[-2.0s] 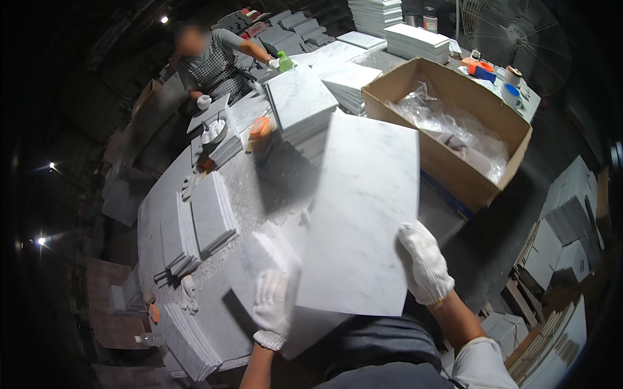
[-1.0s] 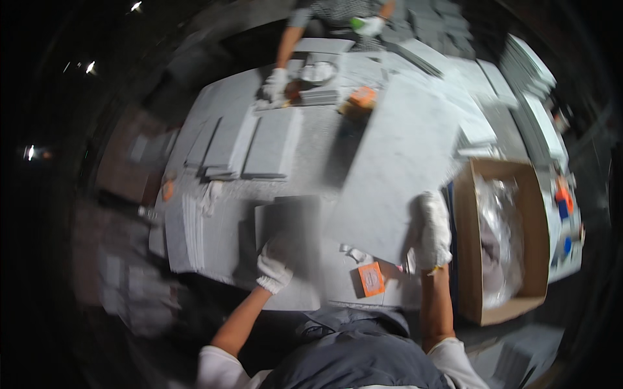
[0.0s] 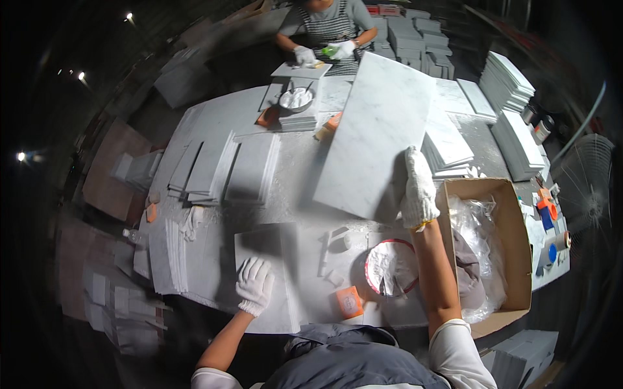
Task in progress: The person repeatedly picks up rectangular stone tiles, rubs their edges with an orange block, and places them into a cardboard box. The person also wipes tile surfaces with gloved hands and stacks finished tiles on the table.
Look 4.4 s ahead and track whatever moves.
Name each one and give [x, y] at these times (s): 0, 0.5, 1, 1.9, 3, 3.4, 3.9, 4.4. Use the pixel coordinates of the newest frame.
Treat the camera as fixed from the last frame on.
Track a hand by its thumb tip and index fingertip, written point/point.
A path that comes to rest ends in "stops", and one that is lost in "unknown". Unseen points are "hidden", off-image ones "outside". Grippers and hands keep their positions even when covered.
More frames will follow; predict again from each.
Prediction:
white marble tile with faint veins: [376, 136] [297, 166] [304, 177] [298, 173] [302, 175] [305, 174] [295, 169] [261, 173]
left hand: [271, 275]/[267, 265] [258, 261]/[243, 249] [261, 266]/[246, 254] [261, 267]/[245, 254] [263, 269]/[246, 254] [263, 266]/[247, 251] stops
right hand: [401, 158]/[401, 149] [313, 162]/[312, 169] [313, 169]/[311, 176] [302, 165]/[306, 171] [308, 177]/[308, 174] [314, 178]/[314, 173] [306, 172]/[305, 168] [274, 172]/[272, 170]

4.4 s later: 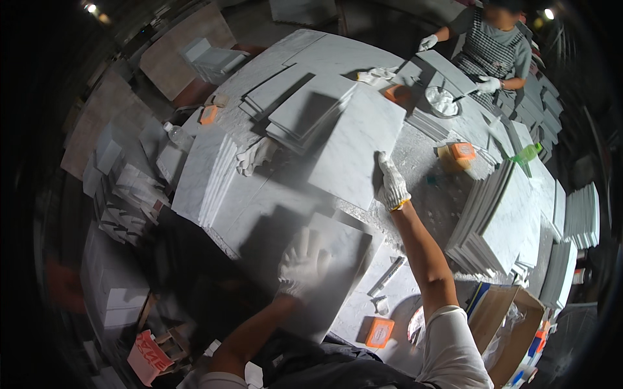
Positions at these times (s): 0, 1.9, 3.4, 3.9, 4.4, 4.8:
white marble tile with faint veins: [358, 144] [516, 220] hidden [515, 293] stops
left hand: [325, 255]/[314, 236] [296, 242]/[288, 229] [329, 249]/[321, 225] [344, 284]/[360, 264] [312, 326]/[336, 313] [240, 269]/[245, 265]
right hand: [381, 159]/[379, 155] [541, 222]/[533, 228] [587, 203]/[570, 142] [382, 343]/[382, 330] [337, 350]/[340, 343] [332, 348]/[334, 337]

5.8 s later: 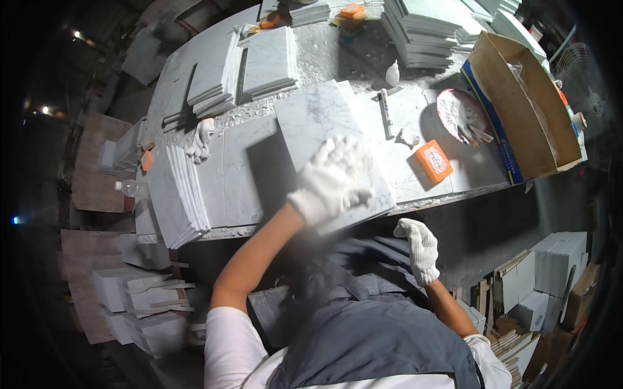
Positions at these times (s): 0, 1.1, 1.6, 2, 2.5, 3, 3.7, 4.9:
left hand: [367, 191]/[365, 149] [349, 115]/[340, 89] [368, 130]/[356, 100] [327, 117]/[318, 90] [352, 217]/[343, 176] [346, 262]/[344, 251] [387, 234]/[382, 207] [334, 232]/[321, 212]
right hand: [410, 226]/[401, 223] [410, 214]/[402, 215] [402, 212]/[392, 213] [414, 212]/[406, 205] [424, 217]/[414, 211] [412, 219]/[403, 211] [404, 218]/[400, 205] [403, 221]/[401, 206]

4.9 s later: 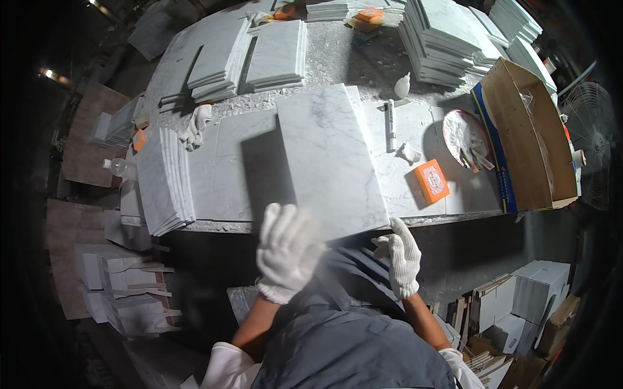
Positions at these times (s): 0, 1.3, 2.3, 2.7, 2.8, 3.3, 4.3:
left hand: [324, 243]/[312, 220] [287, 210]/[279, 192] [340, 256]/[332, 237] [376, 247]/[371, 224] [381, 238]/[377, 212] [310, 240]/[308, 225] [329, 222]/[324, 201]
right hand: [393, 237]/[393, 221] [391, 241]/[394, 220] [391, 245]/[394, 226] [391, 244]/[393, 226] [392, 244]/[394, 226] [422, 226]/[430, 211] [420, 149]/[422, 135]

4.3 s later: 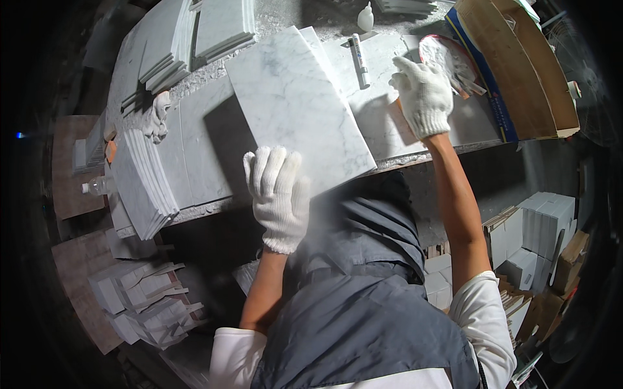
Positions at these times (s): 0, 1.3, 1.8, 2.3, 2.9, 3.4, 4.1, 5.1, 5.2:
small gray piece of sandpaper: hidden [394, 84] [393, 75] [335, 142] [339, 149] [357, 157] [297, 214] [347, 183] [346, 183]
left hand: [307, 178]/[297, 156] [306, 178]/[298, 156] [306, 178]/[298, 157] [308, 178]/[299, 157] [307, 178]/[298, 157] [258, 190]/[254, 174] [250, 191]/[245, 177] [277, 151]/[258, 150] [277, 150]/[258, 151]
right hand: [398, 80]/[397, 64] [401, 84]/[405, 75] [402, 77]/[404, 74] [361, 155]/[348, 143] [362, 165]/[349, 159] [371, 177]/[363, 164] [314, 223]/[313, 213] [363, 185]/[366, 155] [360, 187]/[364, 160]

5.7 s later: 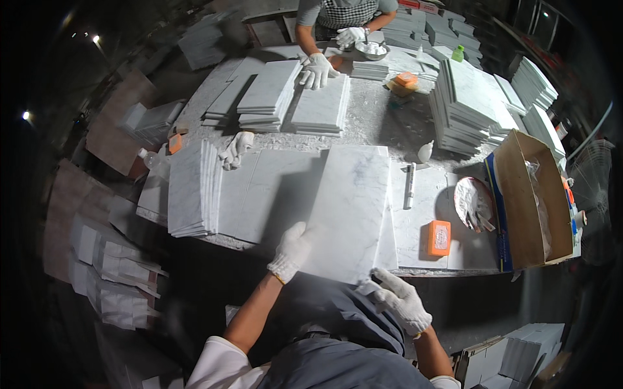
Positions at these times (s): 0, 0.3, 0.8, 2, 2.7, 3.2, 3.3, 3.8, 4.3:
white marble tile with dark gray veins: [348, 212] [347, 212] [343, 215] [420, 168] [475, 89] [468, 85] stops
small gray piece of sandpaper: [367, 286] [388, 280] [406, 285] [424, 287] hidden hidden hidden hidden hidden
left hand: [322, 228]/[314, 229] [321, 225]/[320, 229] [311, 232]/[312, 231] [371, 170]/[371, 179] [447, 72]/[450, 77] [438, 73]/[432, 72] [440, 62]/[431, 62] [374, 210]/[379, 194] [391, 226]/[398, 202]
right hand: [376, 290]/[377, 271] [393, 285]/[398, 268] [406, 294]/[418, 278] [425, 293]/[437, 284] [403, 304]/[412, 301] [401, 306]/[407, 299] [398, 306]/[404, 301] [406, 303]/[412, 297] [411, 302]/[413, 298]

